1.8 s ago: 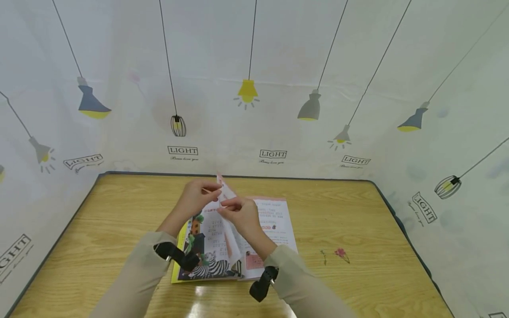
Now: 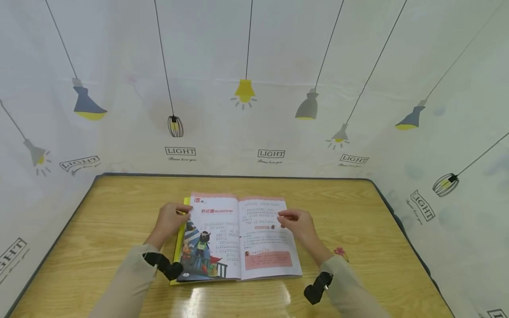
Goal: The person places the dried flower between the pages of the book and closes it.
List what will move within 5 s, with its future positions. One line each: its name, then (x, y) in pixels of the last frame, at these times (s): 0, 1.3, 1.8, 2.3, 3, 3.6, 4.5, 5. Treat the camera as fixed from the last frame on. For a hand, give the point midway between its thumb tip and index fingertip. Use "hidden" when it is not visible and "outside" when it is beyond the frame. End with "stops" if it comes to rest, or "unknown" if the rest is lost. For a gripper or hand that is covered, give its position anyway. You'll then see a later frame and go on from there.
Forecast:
pink dried flower: (340, 252) (340, 252) (339, 251) (338, 253) (321, 237) (283, 225) (249, 220) (245, 223)
right hand: (279, 213) (341, 248) (341, 251) (341, 252) (324, 236) (289, 226) (256, 222) (251, 223)

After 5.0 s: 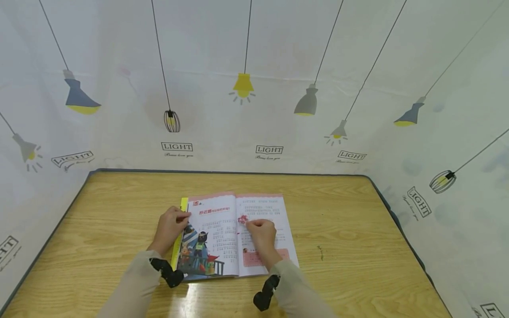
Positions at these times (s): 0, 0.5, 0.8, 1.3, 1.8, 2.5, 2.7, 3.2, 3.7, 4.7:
right hand: (249, 220) (247, 224) (246, 226) (248, 228) (268, 224) (286, 225) (286, 224) (286, 221) (287, 222) (286, 213)

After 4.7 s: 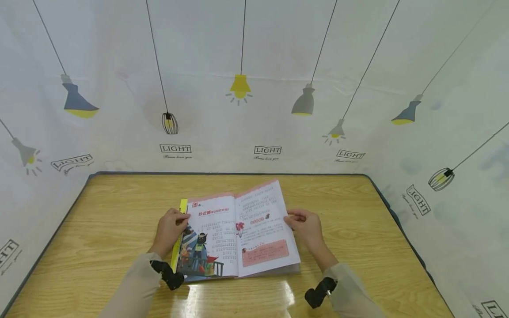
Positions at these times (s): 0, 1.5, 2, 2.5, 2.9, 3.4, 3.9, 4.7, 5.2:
left hand: (193, 215) (205, 192) (227, 185) (222, 190) (217, 193) (207, 197) (197, 204) (194, 214) (194, 216)
right hand: (285, 213) (241, 201) (231, 202) (222, 205) (217, 208) (231, 206) (265, 210) (306, 219) (321, 235)

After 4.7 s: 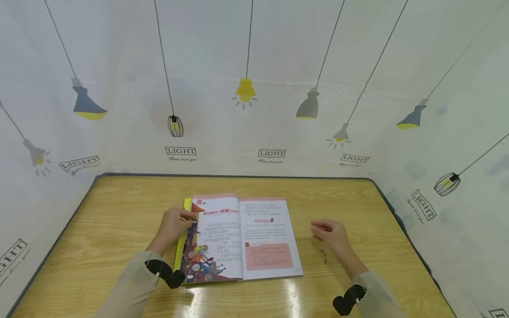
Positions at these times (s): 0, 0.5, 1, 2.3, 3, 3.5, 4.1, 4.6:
thin green dried sprig: (324, 256) (324, 256) (323, 253) (320, 255) (319, 256) (303, 242) (270, 229) (250, 226)
right hand: (310, 222) (325, 239) (324, 250) (322, 253) (320, 254) (301, 240) (273, 229) (254, 226)

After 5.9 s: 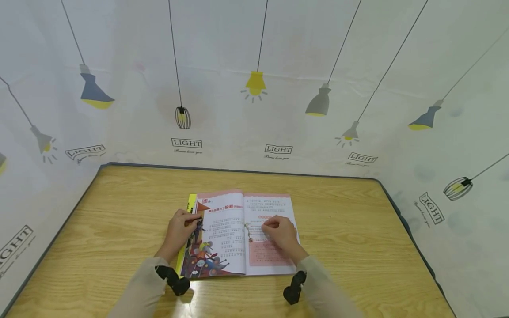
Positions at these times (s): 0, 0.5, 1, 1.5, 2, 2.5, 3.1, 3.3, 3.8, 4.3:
yellow children's book: (243, 233) (243, 233) (243, 233) (243, 233) (243, 235) (244, 231) (249, 229) (253, 230) (265, 231) (269, 231)
left hand: (203, 215) (209, 218) (197, 229) (194, 235) (195, 238) (195, 224) (221, 211) (230, 209) (247, 207) (257, 207)
right hand: (264, 224) (287, 221) (290, 220) (290, 220) (290, 220) (291, 220) (291, 220) (290, 220) (276, 191) (257, 179)

